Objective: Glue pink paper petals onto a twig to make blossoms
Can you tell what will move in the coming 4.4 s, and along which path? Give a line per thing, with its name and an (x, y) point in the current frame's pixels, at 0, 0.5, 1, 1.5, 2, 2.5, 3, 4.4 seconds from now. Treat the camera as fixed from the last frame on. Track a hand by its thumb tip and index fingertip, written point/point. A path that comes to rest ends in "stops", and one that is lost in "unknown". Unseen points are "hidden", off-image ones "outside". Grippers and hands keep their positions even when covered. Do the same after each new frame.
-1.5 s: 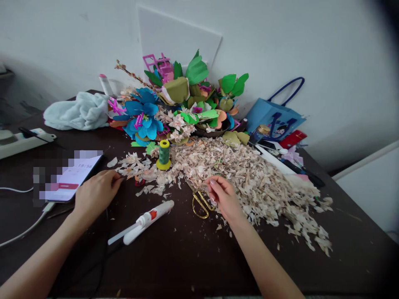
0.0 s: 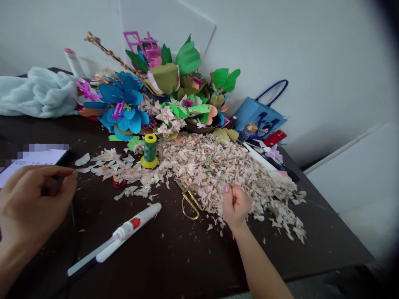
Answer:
right hand: (225, 187)/(231, 203) (222, 190)/(217, 187) (212, 194)/(207, 192) (212, 194)/(206, 192) (211, 195)/(205, 193) (206, 194)/(201, 193) (205, 195)/(199, 193) (138, 181)/(141, 184)

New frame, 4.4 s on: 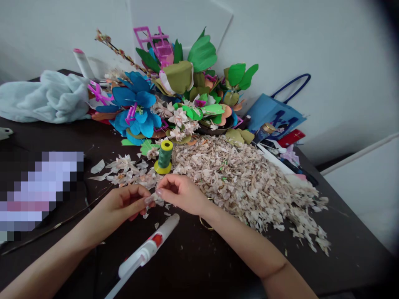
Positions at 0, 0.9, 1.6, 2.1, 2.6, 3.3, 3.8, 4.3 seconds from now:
white hot glue gun: (151, 246) (151, 246) (134, 236) (123, 233) (127, 236) (133, 241) (153, 250) (148, 255)
pale pink paper petal: (156, 198) (184, 193) (188, 191) (183, 200) (182, 202) (183, 200) (186, 195) (198, 182)
left hand: (154, 199)/(152, 203) (113, 248)/(122, 218) (141, 253)/(135, 254) (126, 256)/(133, 236) unknown
right hand: (158, 194)/(160, 196) (184, 193)/(188, 195) (189, 188)/(193, 192) (186, 198)/(190, 201) (184, 201)/(189, 203) (185, 198)/(190, 201) (188, 192)/(192, 196) (199, 180)/(204, 186)

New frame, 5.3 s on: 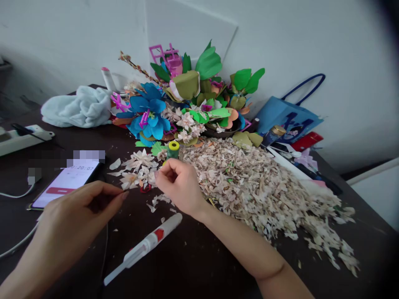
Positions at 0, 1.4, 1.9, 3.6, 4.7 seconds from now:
twig with pale pink blossoms: (125, 190) (129, 191) (130, 191) (120, 184) (131, 180)
pale pink paper petal: (153, 178) (142, 179) (141, 181) hidden hidden
left hand: (121, 196)/(116, 196) (127, 196)/(124, 197) (127, 196)/(124, 197) (115, 190)/(113, 191) (137, 184)/(137, 182)
right hand: (157, 176)/(164, 182) (147, 177)/(150, 183) (145, 178)/(144, 184) (159, 175)/(160, 185) (199, 186)/(192, 191)

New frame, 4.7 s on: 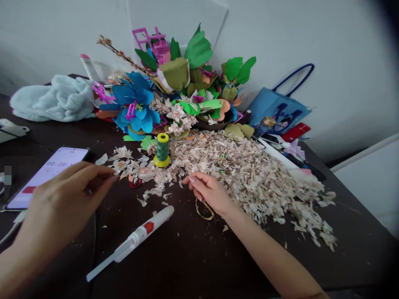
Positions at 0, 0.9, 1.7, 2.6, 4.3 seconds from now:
twig with pale pink blossoms: (116, 174) (98, 189) stops
left hand: (123, 178)/(124, 176) (159, 184)/(154, 184) (146, 182)/(134, 188) (139, 175)/(144, 175) (108, 246)/(114, 214)
right hand: (190, 178)/(183, 183) (173, 176)/(166, 181) (207, 155)/(214, 166) (184, 170)/(186, 176) (167, 178)/(166, 179)

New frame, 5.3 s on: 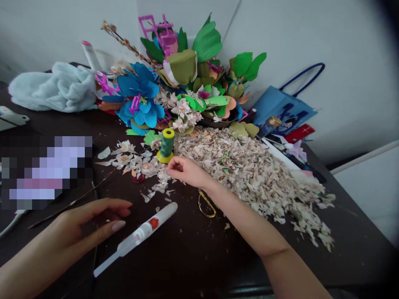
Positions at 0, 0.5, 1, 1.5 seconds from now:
pale pink paper petal: (166, 172) (154, 184) (156, 187) (175, 180)
left hand: (117, 223)/(123, 207) (154, 192)/(152, 191) (156, 192)/(153, 197) unknown
right hand: (167, 174)/(171, 173) (155, 181)/(161, 180) (157, 184)/(160, 185) (178, 179)/(181, 182)

